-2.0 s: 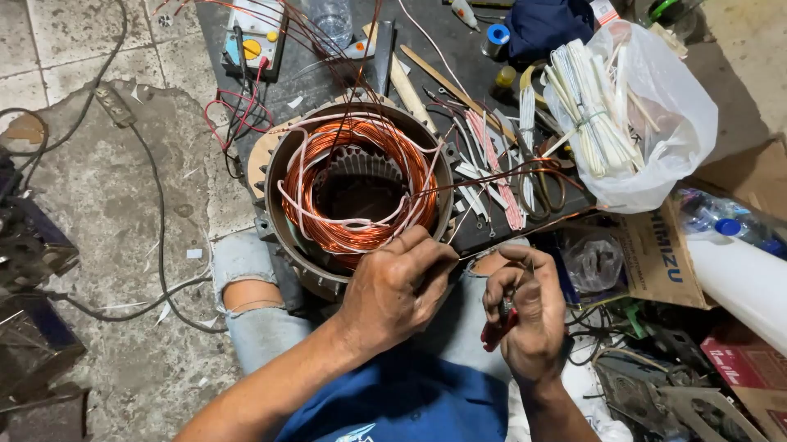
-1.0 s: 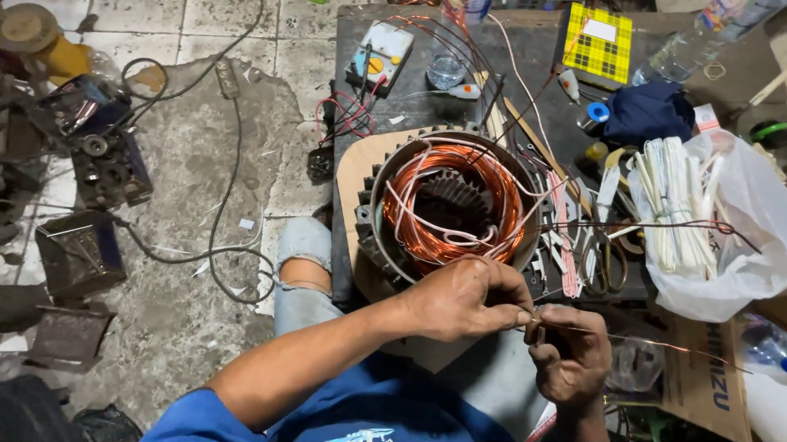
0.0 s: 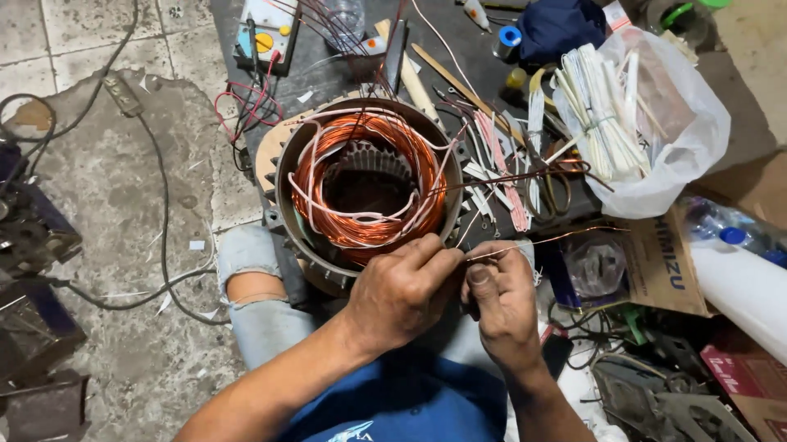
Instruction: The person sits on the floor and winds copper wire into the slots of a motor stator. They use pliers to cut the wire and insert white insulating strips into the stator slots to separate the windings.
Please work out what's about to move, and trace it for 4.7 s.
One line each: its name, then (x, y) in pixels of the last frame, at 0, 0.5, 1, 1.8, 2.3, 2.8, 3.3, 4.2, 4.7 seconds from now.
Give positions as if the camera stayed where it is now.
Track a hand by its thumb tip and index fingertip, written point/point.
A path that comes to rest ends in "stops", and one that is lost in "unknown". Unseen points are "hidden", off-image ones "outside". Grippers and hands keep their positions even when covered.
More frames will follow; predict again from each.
red utility knife: (539, 306) (516, 307) (515, 292) (518, 288) (503, 284) (508, 268) (538, 271) (487, 333) (558, 313)
copper lead wire strands: (541, 239) (554, 247) (543, 242) (534, 220) (550, 229) (543, 215) (546, 232) stops
left hand: (454, 266)/(454, 261) (457, 266)/(464, 258) (450, 253)/(464, 221) (452, 253)/(460, 260) (460, 258)/(468, 247) (449, 259)/(458, 251) (453, 249)/(459, 244) (458, 264)/(461, 238) (454, 251)/(466, 254)
right hand: (472, 267)/(472, 257) (515, 272)/(516, 251) (512, 240)/(507, 245) (513, 243)/(518, 251) (488, 243)/(495, 237) (497, 225)/(495, 228) (548, 223)/(540, 226) (484, 264)/(467, 254) (594, 245)/(559, 236)

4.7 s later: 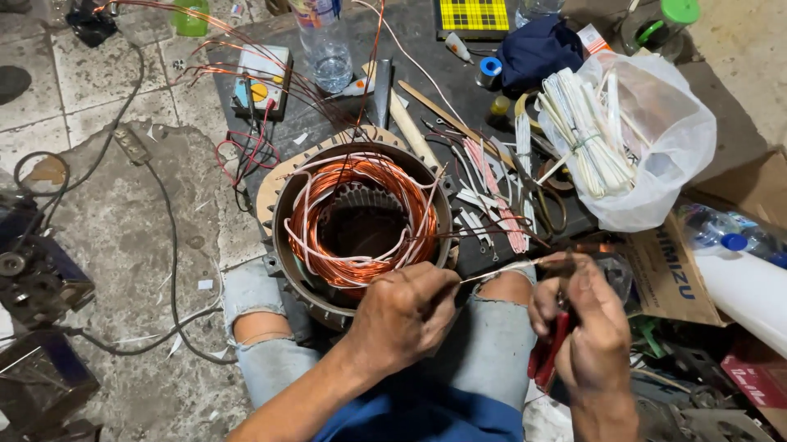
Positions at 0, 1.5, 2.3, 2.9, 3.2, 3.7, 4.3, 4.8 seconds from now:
red utility knife: (553, 341) (492, 349) (608, 312) (690, 286) (538, 351) hidden hidden hidden
copper lead wire strands: (535, 262) (513, 267) (520, 246) (515, 240) (513, 233) (525, 255) (538, 297) (550, 311)
left hand: (444, 287)/(456, 289) (447, 284)/(436, 300) (450, 280)/(446, 278) (447, 275)/(444, 275) (443, 275)/(443, 276) (452, 293)/(443, 299) (443, 298)/(447, 313) (438, 309)/(439, 329)
right hand: (579, 272)/(547, 263) (507, 307)/(508, 288) unknown

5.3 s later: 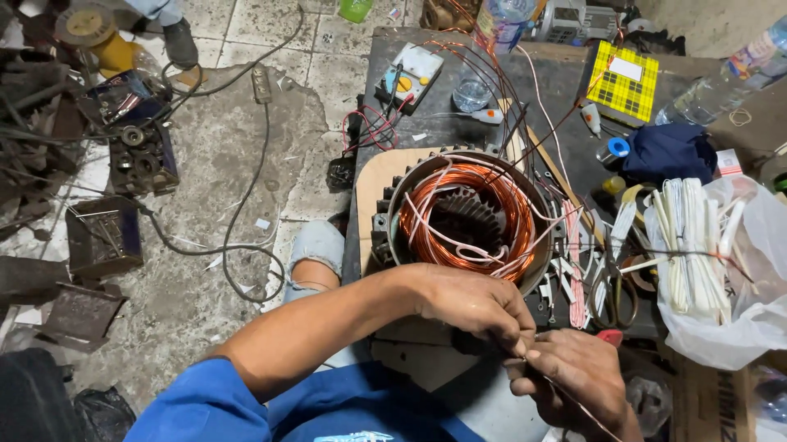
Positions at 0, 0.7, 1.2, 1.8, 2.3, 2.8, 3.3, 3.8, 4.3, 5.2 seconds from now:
red utility knife: (609, 339) (574, 344) (559, 346) (547, 310) (538, 284) stops
copper lead wire strands: (578, 405) (637, 351) (604, 432) (584, 351) (584, 351) (596, 381) (529, 375) stops
left hand: (515, 339)/(502, 355) (542, 328)/(524, 343) (566, 412)/(556, 419) (493, 418)/(472, 388) (471, 325)/(493, 308) (484, 318)/(508, 309) (493, 320)/(509, 309) (509, 318)/(517, 310) (506, 315)/(513, 305) (508, 311)/(511, 300)
right hand: (519, 383)/(533, 355) (652, 385)/(644, 360) (600, 292)/(582, 282) (579, 262)/(587, 250) (597, 352)/(600, 334) (538, 353)/(537, 344) outside (583, 314)/(601, 301) (621, 295)/(624, 290) (605, 205)/(604, 191)

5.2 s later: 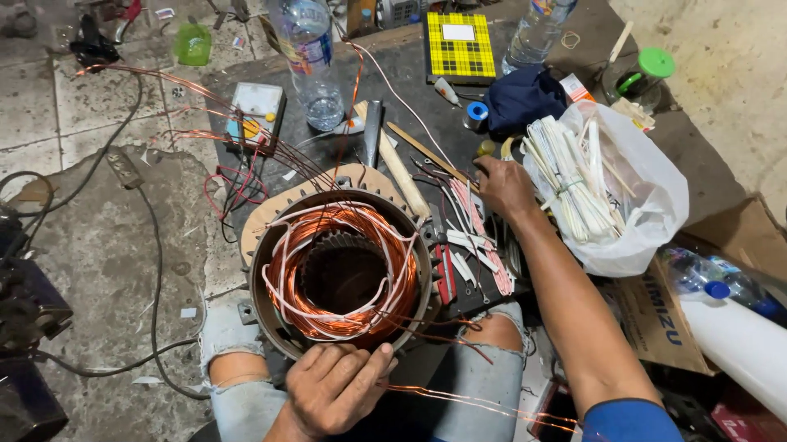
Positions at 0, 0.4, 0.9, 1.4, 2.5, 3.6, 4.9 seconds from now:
long pink insulating sleeve: (403, 104) (403, 104) (403, 104) (403, 104) (390, 96) (398, 85) hidden
left hand: (391, 356)/(387, 346) (389, 362)/(381, 350) (379, 361)/(375, 350) (375, 359)/(370, 349) (380, 360)/(375, 349) (373, 363)/(371, 352) (288, 350)/(278, 348)
right hand: (479, 173)/(475, 159) (449, 167)/(441, 170) (440, 167)/(442, 174) (446, 174)/(442, 167) (453, 161)/(454, 165) (447, 128)/(446, 130) unknown

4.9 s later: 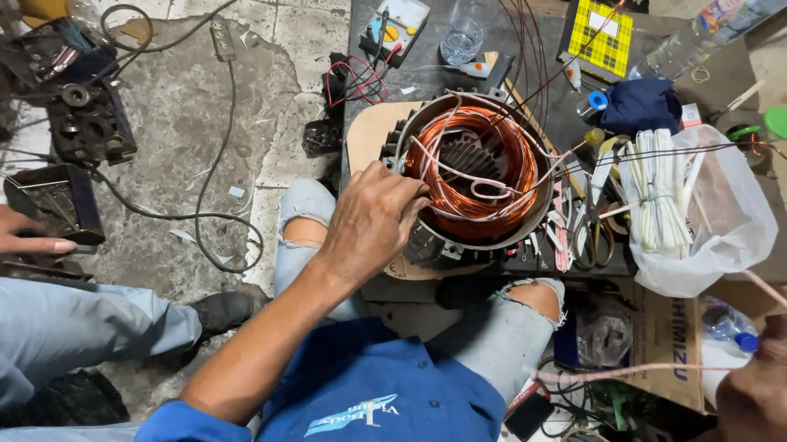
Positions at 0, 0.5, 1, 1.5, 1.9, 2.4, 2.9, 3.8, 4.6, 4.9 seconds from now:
copper lead wire strands: hidden hidden (371, 134) (374, 133) (432, 159) (520, 198) (634, 248) (596, 273) (612, 277) (611, 271)
long pink insulating sleeve: hidden (672, 291) (518, 252) (458, 226) (443, 214) (453, 216) (499, 248) (514, 258) (527, 261) (526, 258)
left hand: (424, 201)/(418, 195) (421, 199)/(427, 196) (413, 177)/(416, 175) (410, 189)/(413, 185) (415, 192)/(413, 187) (416, 195)/(434, 187) (443, 201)/(449, 213) (463, 226)/(452, 243) (456, 245)/(456, 237) (457, 238)/(462, 231)

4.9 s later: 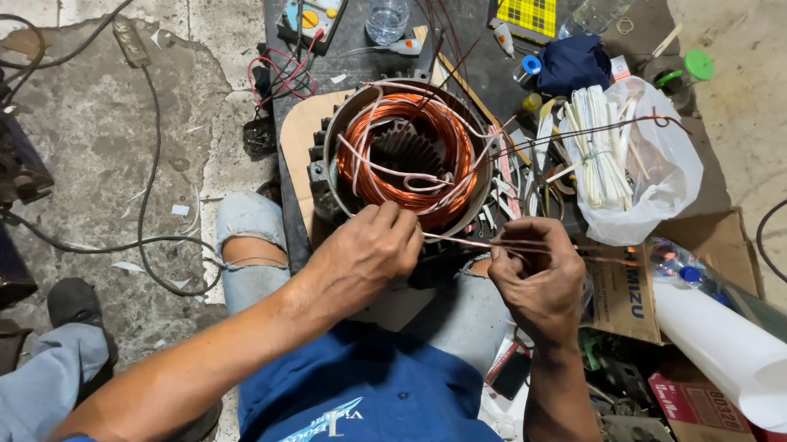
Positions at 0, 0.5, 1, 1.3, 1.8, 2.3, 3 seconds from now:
copper lead wire strands: (553, 252) (502, 255) stops
long pink insulating sleeve: (477, 244) (538, 282) (579, 293) (544, 230) (529, 206) (510, 211) (503, 227)
metal scissors: (541, 190) (541, 190) (541, 190) (541, 190) (561, 196) (567, 266) (553, 254)
left hand: (400, 241)/(406, 232) (555, 382)/(578, 365) (564, 301)/(563, 297) (529, 252)/(530, 255) (521, 229)/(520, 228) (503, 228)/(502, 228) (497, 235)/(493, 237)
right hand: (496, 251)/(507, 228) (574, 299)/(592, 284) (579, 294)/(598, 271) (584, 220)/(586, 208) (557, 219)/(564, 210) (560, 274)/(545, 268) (532, 273)/(551, 278)

